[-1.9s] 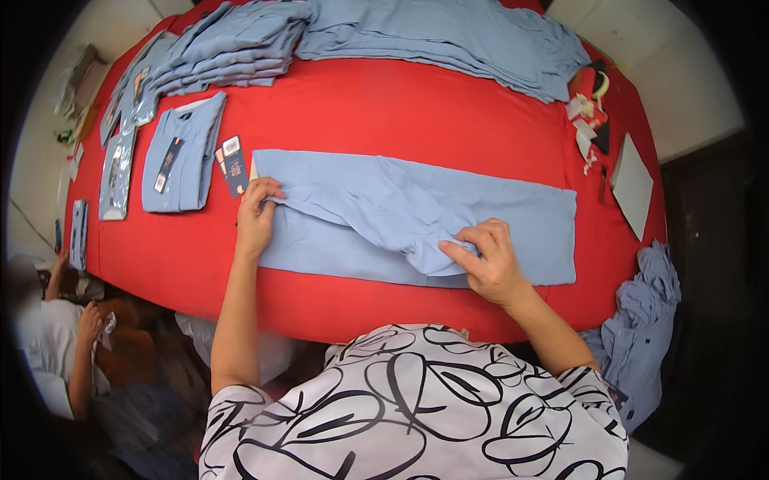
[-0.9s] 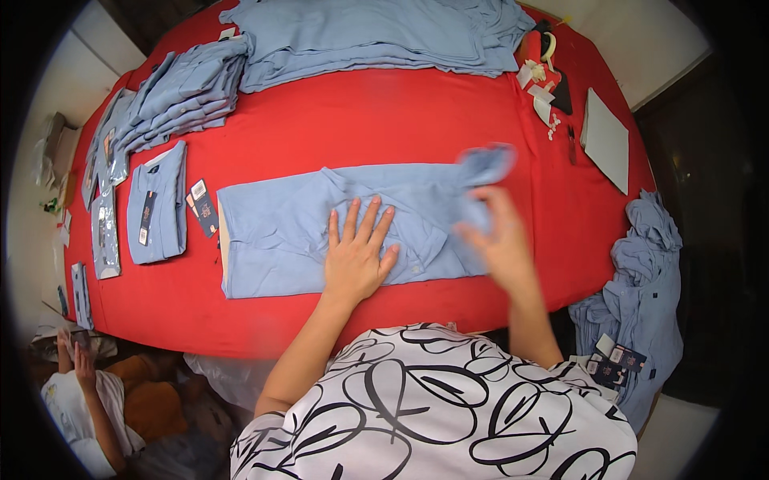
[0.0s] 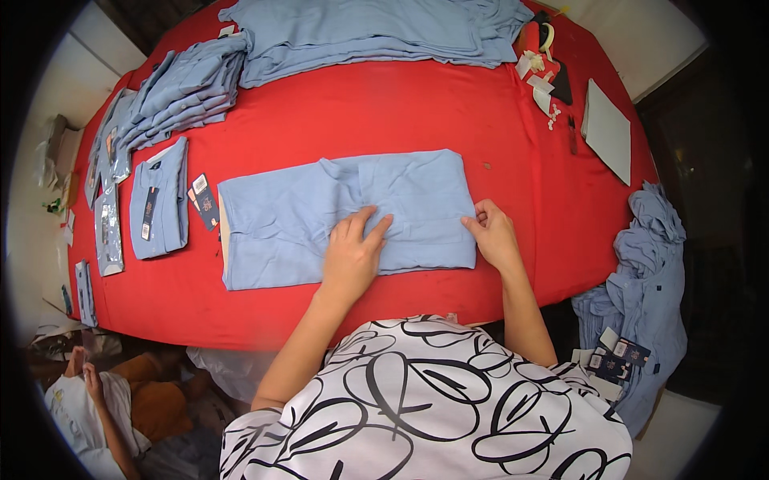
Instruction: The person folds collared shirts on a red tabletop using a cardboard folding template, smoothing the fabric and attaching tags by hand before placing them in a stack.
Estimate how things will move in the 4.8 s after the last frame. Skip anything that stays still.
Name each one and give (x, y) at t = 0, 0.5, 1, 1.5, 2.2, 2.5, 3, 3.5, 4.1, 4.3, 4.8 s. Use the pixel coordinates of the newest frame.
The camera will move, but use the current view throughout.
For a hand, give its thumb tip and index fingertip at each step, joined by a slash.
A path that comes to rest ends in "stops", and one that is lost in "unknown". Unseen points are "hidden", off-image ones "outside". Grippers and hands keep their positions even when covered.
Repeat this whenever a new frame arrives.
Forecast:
light blue shirt: (348, 220) (291, 226) (282, 228) (355, 206) (371, 186) (374, 188) (372, 191) (376, 191) (372, 195) stops
left hand: (387, 247)/(387, 216) (301, 213)/(293, 199) (242, 237)/(231, 241) (340, 252)/(326, 259) (342, 237)/(333, 233) (342, 242)/(334, 238) (344, 236)/(333, 233) (334, 234)/(328, 236) (339, 237)/(329, 234) (341, 236)/(332, 237) (332, 246)/(312, 242)
right hand: (466, 218)/(472, 215) (467, 205)/(444, 197) (347, 228)/(351, 196) (378, 180)/(380, 145) (342, 174)/(334, 142) (327, 169)/(330, 135) (372, 194)/(379, 161) (438, 230)/(445, 221) (430, 229)/(444, 238) (429, 228)/(445, 240) (428, 237)/(448, 228)

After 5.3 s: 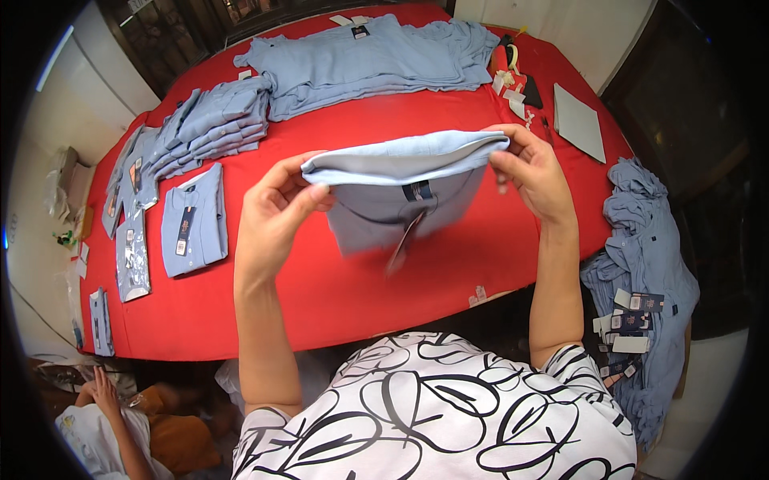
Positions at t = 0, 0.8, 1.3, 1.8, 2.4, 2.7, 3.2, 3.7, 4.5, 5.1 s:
light blue shirt: (402, 192) (405, 224) (394, 211) (179, 253) (200, 224) (186, 218) stops
light blue shirt: (373, 56) (373, 56) (373, 56) (373, 56) (373, 56) (373, 56) (346, 55) (458, 255) (403, 289) (379, 199)
navy and white hang tag: (359, 32) (359, 32) (359, 32) (359, 32) (359, 32) (359, 32) (337, 30) (374, 316) (287, 248) (235, 200)
left hand: (319, 176)/(327, 170) (349, 178)/(347, 178) (334, 180)/(333, 167) (132, 252)/(133, 239) (179, 196)/(177, 191) (166, 193)/(157, 191) (199, 202)/(188, 195) (316, 169)/(306, 166) (184, 236)/(176, 223) (303, 209)/(282, 196)
right hand: (492, 144)/(482, 139) (429, 161)/(429, 163) (435, 150)/(430, 150) (213, 196)/(201, 188) (225, 190)/(219, 172) (288, 110)/(292, 111) (302, 80)/(309, 84) (507, 224)/(507, 216) (562, 243)/(558, 244) (443, 170)/(449, 147)

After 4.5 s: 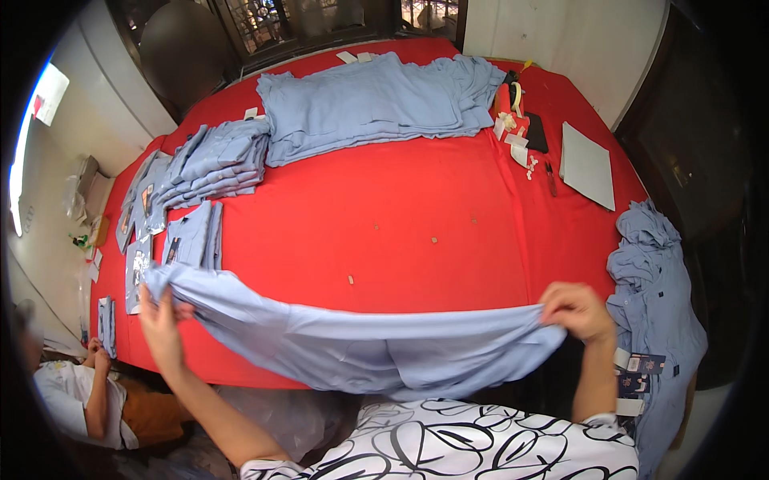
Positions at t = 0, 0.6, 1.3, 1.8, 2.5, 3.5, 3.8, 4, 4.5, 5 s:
light blue shirt: (373, 348) (374, 247) (382, 250) (382, 266) (381, 265) (378, 250) (384, 250) stops
navy and white hang tag: (272, 292) (231, 240) stops
left hand: (173, 280)/(168, 265) (293, 255)/(275, 240) (272, 356)/(262, 355) (278, 318)/(257, 294) unknown
right hand: (543, 320)/(538, 320) (436, 224)/(444, 200) (531, 290)/(537, 284) (523, 243)/(524, 238) (501, 170)/(505, 178) (483, 141)/(485, 141) (505, 154)/(502, 160) (522, 164)/(521, 169) (555, 235)/(561, 239) (569, 295)/(567, 294)

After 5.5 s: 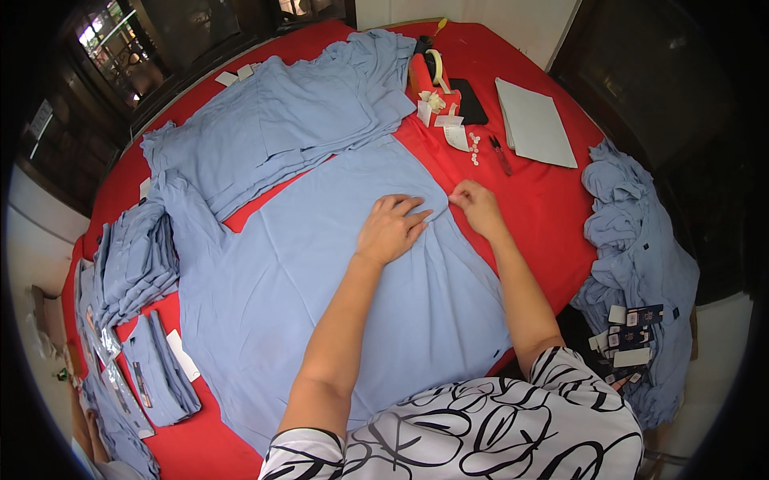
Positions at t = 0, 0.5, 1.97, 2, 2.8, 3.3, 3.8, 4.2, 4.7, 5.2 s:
light blue shirt: (336, 288) (346, 288) (336, 304) (336, 304) (331, 312) stops
small thread snips: (500, 155) (500, 155) (411, 267) (411, 267) (482, 215) (514, 189) stops
small piece of masking tape: hidden hidden hidden hidden hidden hidden hidden hidden (464, 109) (334, 286)
left hand: (424, 227)/(428, 213) (436, 222)/(438, 213) (391, 257)/(391, 258) (391, 257)/(392, 258) (323, 357)/(322, 348) (357, 302)/(330, 273) (353, 318)/(316, 284) (352, 317)/(319, 286) (350, 317)/(331, 291) (351, 318)/(328, 291)
right hand: (456, 196)/(456, 196) (459, 220)/(462, 221) (415, 273)/(414, 261) (415, 273)/(414, 261) (489, 151)/(494, 139) (361, 248)/(345, 236) (424, 140)/(420, 131) (445, 78)/(449, 83) (460, 93)/(460, 88) (342, 276)/(344, 265)

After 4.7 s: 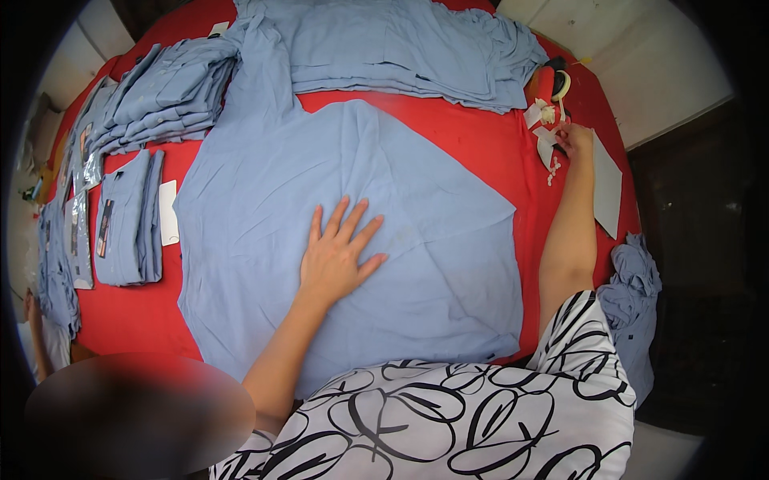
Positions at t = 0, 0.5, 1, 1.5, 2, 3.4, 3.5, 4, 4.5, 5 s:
light blue shirt: (342, 240) (342, 240) (342, 240) (342, 240) (342, 240) (370, 239) (364, 239) (364, 247) (368, 230) (370, 229)
small piece of masking tape: (558, 136) (391, 217) stops
navy and white hang tag: (169, 212) (169, 212) (169, 212) (169, 212) (169, 212) (248, 222) (234, 236) (246, 241) (252, 238) (253, 238)
left hand: (381, 255)/(378, 220) (380, 256)/(373, 219) (381, 252)/(374, 215) (399, 258)/(399, 224) (201, 300)/(181, 292) (276, 319)/(266, 298) (268, 308)/(256, 292) (260, 302)/(256, 299) (268, 304)/(265, 302) (273, 307)/(269, 304)
right hand: (561, 121)/(562, 117) (397, 211)/(405, 202) (410, 200)/(421, 196) (446, 175)/(446, 177) (564, 260)/(556, 270) (274, 252)/(272, 244) (258, 280)/(258, 273) (252, 300)/(258, 297) (427, 218)/(436, 229) (443, 216)/(450, 214)

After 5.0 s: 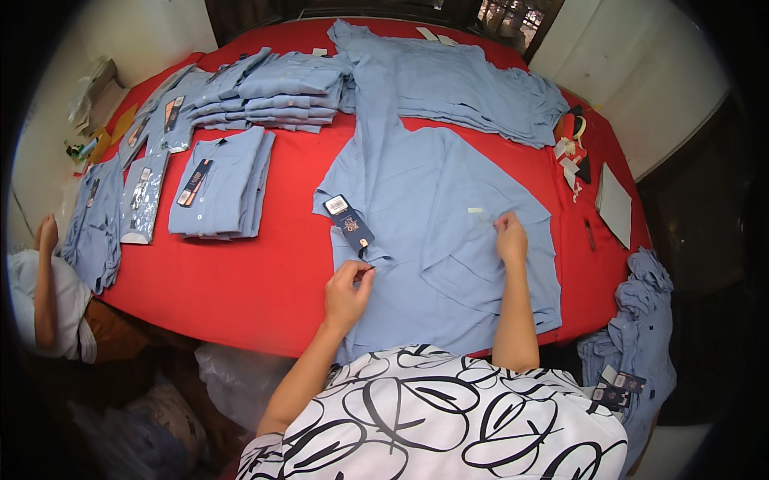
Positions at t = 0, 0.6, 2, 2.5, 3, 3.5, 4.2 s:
light blue shirt: (433, 240) (429, 236) (425, 224) (435, 236) stops
small piece of masking tape: (475, 210) (490, 178) (473, 219) stops
navy and white hang tag: (348, 222) (348, 221) (362, 228) (354, 228) (351, 228) (349, 227) (343, 228)
left hand: (372, 271)/(366, 270) (372, 272)/(368, 270) (388, 272)/(390, 265) (382, 266)/(379, 266) (374, 265)/(368, 265) (372, 261)/(366, 263) (361, 258)/(358, 259)
right hand: (500, 220)/(505, 220) (526, 190)/(518, 180) (393, 260)/(397, 259) (392, 258)/(383, 257) (380, 255)/(374, 253) (381, 251)/(373, 250) (367, 248)/(359, 246)

